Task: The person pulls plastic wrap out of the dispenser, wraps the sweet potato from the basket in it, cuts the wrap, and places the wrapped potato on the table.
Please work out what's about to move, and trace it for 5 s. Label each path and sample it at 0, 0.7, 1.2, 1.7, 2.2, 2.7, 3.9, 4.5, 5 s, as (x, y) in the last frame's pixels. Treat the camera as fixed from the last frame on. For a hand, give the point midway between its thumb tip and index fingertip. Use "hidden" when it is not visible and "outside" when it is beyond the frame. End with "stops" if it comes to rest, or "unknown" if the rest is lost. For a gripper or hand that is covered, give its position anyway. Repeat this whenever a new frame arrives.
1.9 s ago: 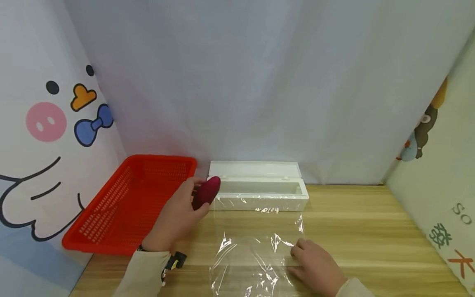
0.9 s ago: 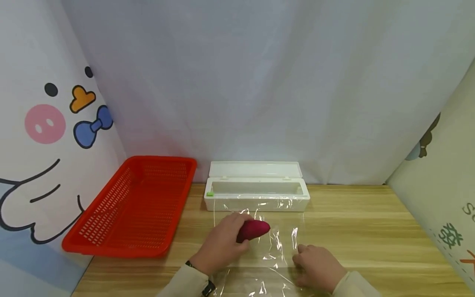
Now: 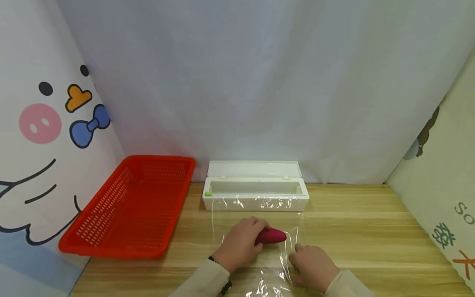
purple sweet potato: (269, 236) (271, 241) (272, 243) (272, 244) (271, 244) (266, 249) stops
left hand: (261, 231) (262, 235) (263, 238) (261, 237) (260, 236) (238, 256) (217, 280) stops
right hand: (291, 269) (288, 267) (289, 268) (291, 262) (293, 261) (303, 271) stops

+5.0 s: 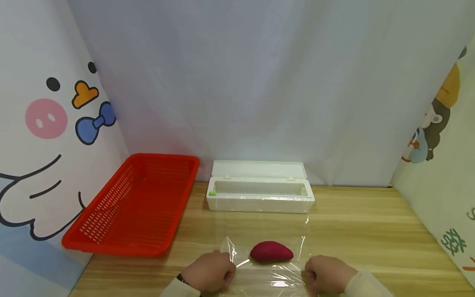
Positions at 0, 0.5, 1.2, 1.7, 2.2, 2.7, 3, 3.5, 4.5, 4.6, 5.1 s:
purple sweet potato: (271, 252) (271, 252) (271, 252) (271, 252) (266, 243) (266, 234) (266, 226) (267, 222) (268, 220) (267, 220) (263, 219)
clear plastic wrap sheet: (267, 256) (267, 255) (268, 257) (268, 254) (264, 239) (263, 231) (262, 224) (259, 221) (265, 216) (264, 216) (260, 216)
left hand: (223, 279) (222, 277) (228, 279) (225, 276) (226, 252) (236, 234) (236, 224) (238, 226) (225, 212) (225, 209) (217, 197)
right hand: (309, 278) (307, 277) (307, 277) (303, 277) (300, 263) (287, 245) (280, 235) (267, 233) (300, 215) (300, 211) (289, 205)

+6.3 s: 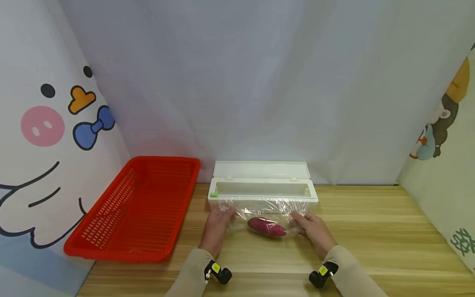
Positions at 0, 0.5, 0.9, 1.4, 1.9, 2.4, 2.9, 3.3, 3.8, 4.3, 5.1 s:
left hand: (230, 203) (230, 210) (234, 216) (235, 225) (232, 225) (231, 209) (233, 206) (228, 208) (229, 217) (230, 216) (236, 221)
right hand: (286, 211) (283, 221) (289, 221) (286, 228) (286, 228) (288, 212) (282, 212) (286, 217) (287, 223) (287, 221) (280, 224)

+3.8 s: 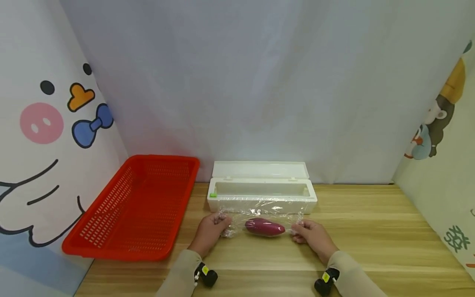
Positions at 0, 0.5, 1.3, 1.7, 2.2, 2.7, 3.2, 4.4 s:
left hand: (228, 216) (229, 215) (235, 220) (233, 205) (240, 204) (235, 203) (229, 207) (237, 224)
right hand: (285, 221) (286, 220) (279, 222) (281, 211) (272, 207) (277, 209) (289, 210) (283, 227)

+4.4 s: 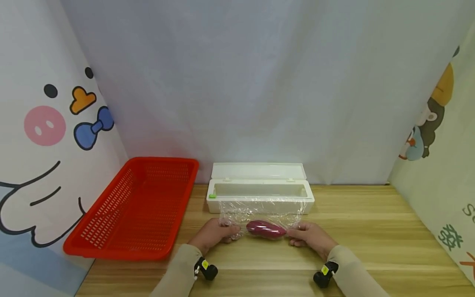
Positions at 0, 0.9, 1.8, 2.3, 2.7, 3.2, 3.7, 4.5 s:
clear plastic wrap sheet: (263, 221) (262, 220) (263, 219) (263, 219) (262, 219) (255, 218) (274, 215) (267, 216)
left hand: (236, 224) (243, 218) (241, 212) (225, 204) (222, 202) (220, 200) (214, 202) (211, 191)
right hand: (282, 227) (272, 214) (270, 215) (287, 213) (304, 207) (276, 197) (233, 203) (215, 192)

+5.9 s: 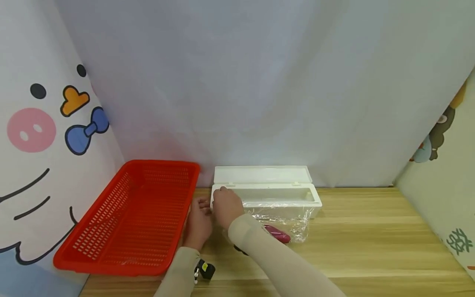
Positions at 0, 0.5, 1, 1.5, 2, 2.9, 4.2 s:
left hand: (211, 201) (220, 212) (219, 210) (209, 202) (215, 199) stops

